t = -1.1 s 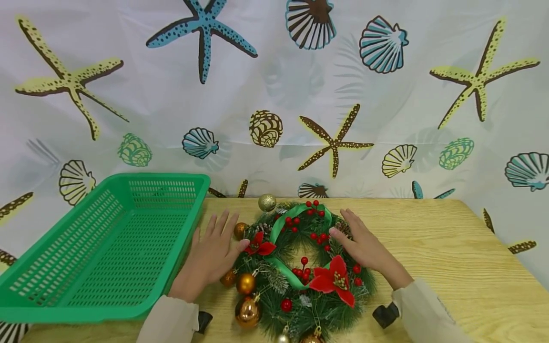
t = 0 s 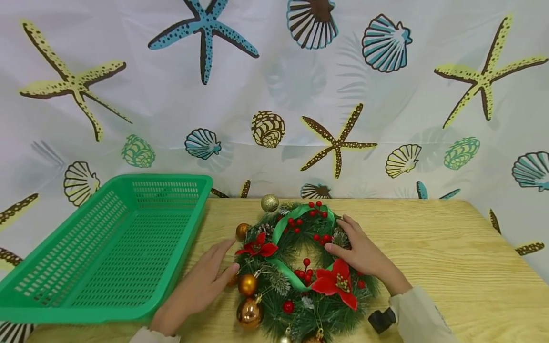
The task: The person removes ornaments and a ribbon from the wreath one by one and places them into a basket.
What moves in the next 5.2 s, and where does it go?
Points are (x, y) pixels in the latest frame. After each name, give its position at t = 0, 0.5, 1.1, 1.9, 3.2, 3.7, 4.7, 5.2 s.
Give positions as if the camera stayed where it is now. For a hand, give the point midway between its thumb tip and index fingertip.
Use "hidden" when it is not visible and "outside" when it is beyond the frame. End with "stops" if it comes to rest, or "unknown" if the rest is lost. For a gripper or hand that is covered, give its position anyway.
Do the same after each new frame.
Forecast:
small textured orange bauble: (230, 277) (230, 277) (230, 274) (229, 275) (231, 251) (215, 233) (159, 199) (154, 203)
left hand: (228, 242) (225, 250) (228, 259) (225, 266) (225, 241) (209, 226) (160, 196) (155, 200)

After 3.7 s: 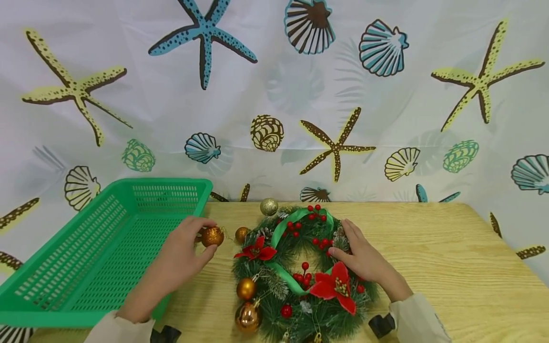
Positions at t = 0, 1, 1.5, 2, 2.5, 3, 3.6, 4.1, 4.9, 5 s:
small textured orange bauble: (212, 236) (156, 203) (152, 206) (153, 214) (154, 220) (179, 218) stops
left hand: (208, 229) (160, 199) (155, 204) (155, 213) (154, 218) (154, 217) (156, 214) (173, 208) (205, 214) (207, 217)

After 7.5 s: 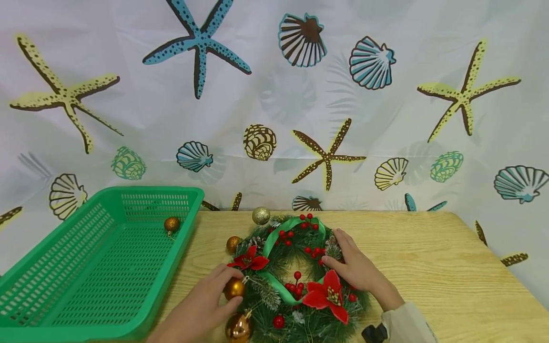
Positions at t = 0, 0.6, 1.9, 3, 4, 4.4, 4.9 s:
matte orange bauble: (234, 289) (235, 279) (209, 253) (175, 230) (146, 224) (143, 223) (140, 233)
left hand: (234, 277) (234, 266) (210, 244) (180, 224) (153, 218) (151, 218) (146, 227)

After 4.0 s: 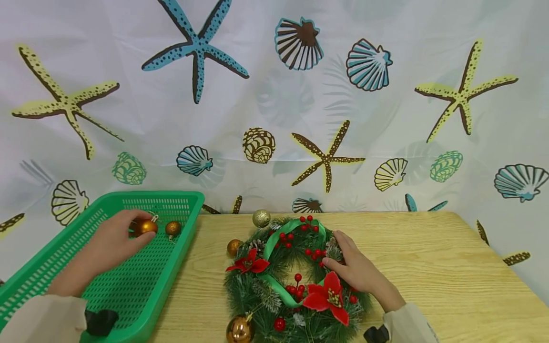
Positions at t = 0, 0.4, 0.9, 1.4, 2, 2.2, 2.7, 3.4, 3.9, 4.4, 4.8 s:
matte orange bauble: (146, 228) (144, 226) (141, 236) (144, 237) (168, 258) stops
left hand: (154, 222) (151, 222) (147, 231) (148, 233) (148, 232) (147, 232) (152, 225) (176, 226) (192, 235) (208, 255) (218, 270)

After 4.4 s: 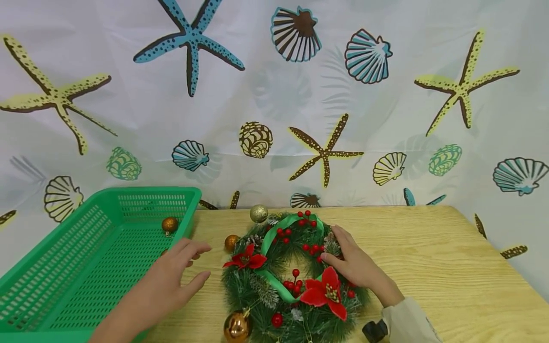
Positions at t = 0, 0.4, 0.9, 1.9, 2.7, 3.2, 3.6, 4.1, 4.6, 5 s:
large shiny copper bauble: (238, 327) (238, 327) (238, 327) (237, 324) (235, 317) (238, 306) (235, 299) (217, 285) (198, 274) (180, 263)
left hand: (205, 252) (215, 267) (225, 290) (236, 305) (232, 301) (235, 291) (232, 286) (218, 273) (198, 263) (184, 254)

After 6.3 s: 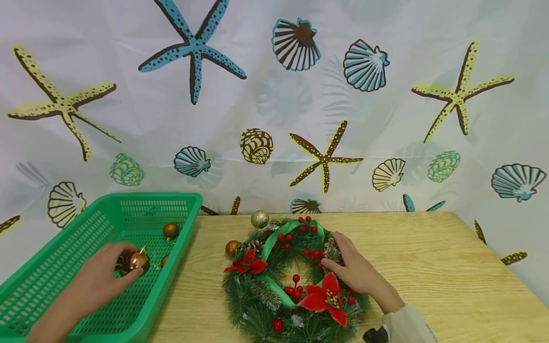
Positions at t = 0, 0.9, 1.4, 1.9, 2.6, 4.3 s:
large shiny copper bauble: (135, 262) (132, 267) (153, 281) stops
left hand: (142, 252) (139, 256) (139, 254) (141, 251) (163, 249) (248, 311)

